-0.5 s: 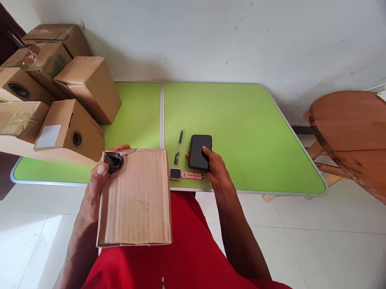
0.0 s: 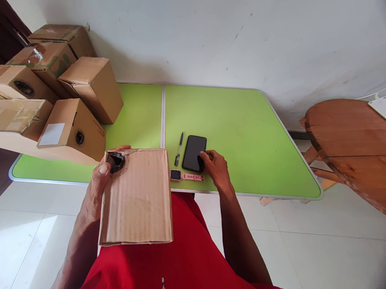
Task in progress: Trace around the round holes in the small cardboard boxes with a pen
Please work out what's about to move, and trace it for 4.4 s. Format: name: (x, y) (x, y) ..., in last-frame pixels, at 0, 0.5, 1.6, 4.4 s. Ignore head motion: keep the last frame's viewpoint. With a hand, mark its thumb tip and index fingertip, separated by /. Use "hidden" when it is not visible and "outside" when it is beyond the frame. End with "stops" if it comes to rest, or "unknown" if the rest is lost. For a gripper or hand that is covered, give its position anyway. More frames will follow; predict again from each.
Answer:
plain cardboard box with a corner hole: (137, 197) (135, 195) (237, 101) (248, 82)
printed cardboard box with a white label and round hole: (73, 132) (73, 132) hidden (84, 148)
left hand: (110, 154)/(130, 148) (109, 154)/(129, 149) (221, 89)/(208, 92) (101, 161)/(95, 164)
right hand: (201, 151)/(200, 156) (177, 178)/(180, 157) (266, 118)/(279, 91) (99, 118)/(99, 133)

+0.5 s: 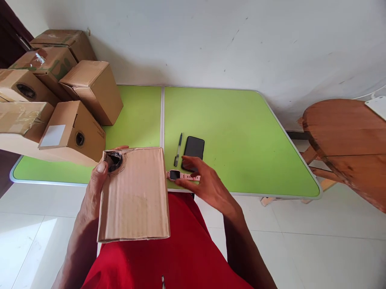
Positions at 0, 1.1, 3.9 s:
plain cardboard box with a corner hole: (134, 194) (233, 102) (243, 84)
printed cardboard box with a white label and round hole: (74, 134) hidden (85, 149)
left hand: (108, 154)/(128, 150) (217, 91)/(204, 94) (101, 162)/(95, 165)
right hand: (176, 178)/(179, 158) (261, 118)/(273, 92) (100, 119)/(99, 134)

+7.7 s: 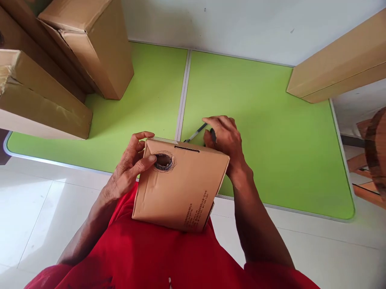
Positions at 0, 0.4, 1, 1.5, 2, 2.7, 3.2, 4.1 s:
printed cardboard box with a white label and round hole: (180, 185) (182, 183) (177, 184) (177, 183) (178, 181) (175, 182) (177, 180) (132, 169)
clear pen with a dark grip: (196, 132) (201, 128) (201, 128) (194, 134) (281, 115) (213, 177) (246, 168) (189, 136)
left hand: (154, 156)/(153, 136) (170, 159)/(159, 138) (173, 154)/(163, 141) (166, 170)/(154, 140) (167, 175)/(156, 137) (165, 176)/(155, 137) (165, 178)/(154, 136) (115, 156)/(109, 130)
right hand: (207, 130)/(198, 122) (174, 155)/(185, 141) (172, 157)/(182, 152) (206, 134)/(196, 133) (222, 118)/(233, 118) (170, 165)/(167, 167) (195, 158)/(194, 165) (196, 130)/(180, 129)

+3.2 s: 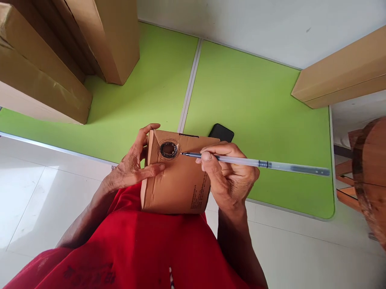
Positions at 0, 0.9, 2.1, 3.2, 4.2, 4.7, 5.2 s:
printed cardboard box with a white label and round hole: (179, 173) (132, 159) (148, 168) (163, 173) (159, 176) (157, 178) (155, 177)
black smartphone: (221, 136) (221, 136) (213, 140) (264, 159) (239, 174) hidden hidden
clear pen with a dark grip: (256, 163) (195, 130) (200, 123) stops
left hand: (167, 169)/(158, 126) (116, 144)/(110, 115) (133, 151)/(127, 121) (153, 150)/(147, 123) unknown
right hand: (202, 151)/(200, 158) (199, 125)/(182, 122) (203, 144)/(207, 143) (240, 150)/(197, 148) (225, 166)/(209, 176) (214, 159)/(176, 173) (213, 159)/(182, 169)

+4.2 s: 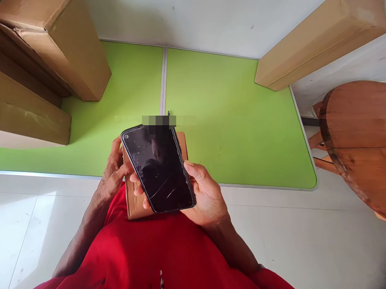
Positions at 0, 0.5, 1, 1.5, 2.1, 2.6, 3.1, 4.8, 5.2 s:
printed cardboard box with a white label and round hole: (144, 182) (142, 184) (141, 183) (141, 180) (142, 182) (147, 177) (156, 177) (131, 161) (137, 164)
black smartphone: (159, 167) (150, 165) (153, 162) (163, 157) (161, 170) (177, 158) (223, 143) (208, 128) (208, 133)
right hand: (187, 161)/(178, 173) (175, 157)/(147, 175) (175, 157)/(153, 171) (181, 149)/(154, 154) (179, 162)/(156, 180) (196, 146)/(166, 152) (236, 135)/(204, 133) (213, 122)/(209, 129) (208, 126)/(207, 130)

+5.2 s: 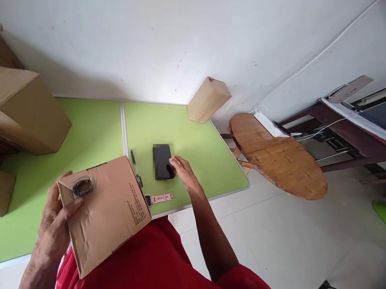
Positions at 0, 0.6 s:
printed cardboard box with a white label and round hole: (104, 213) (175, 140)
left hand: (84, 196)/(72, 174) (175, 137)/(154, 108)
right hand: (167, 157)/(168, 160) (205, 143)/(195, 140)

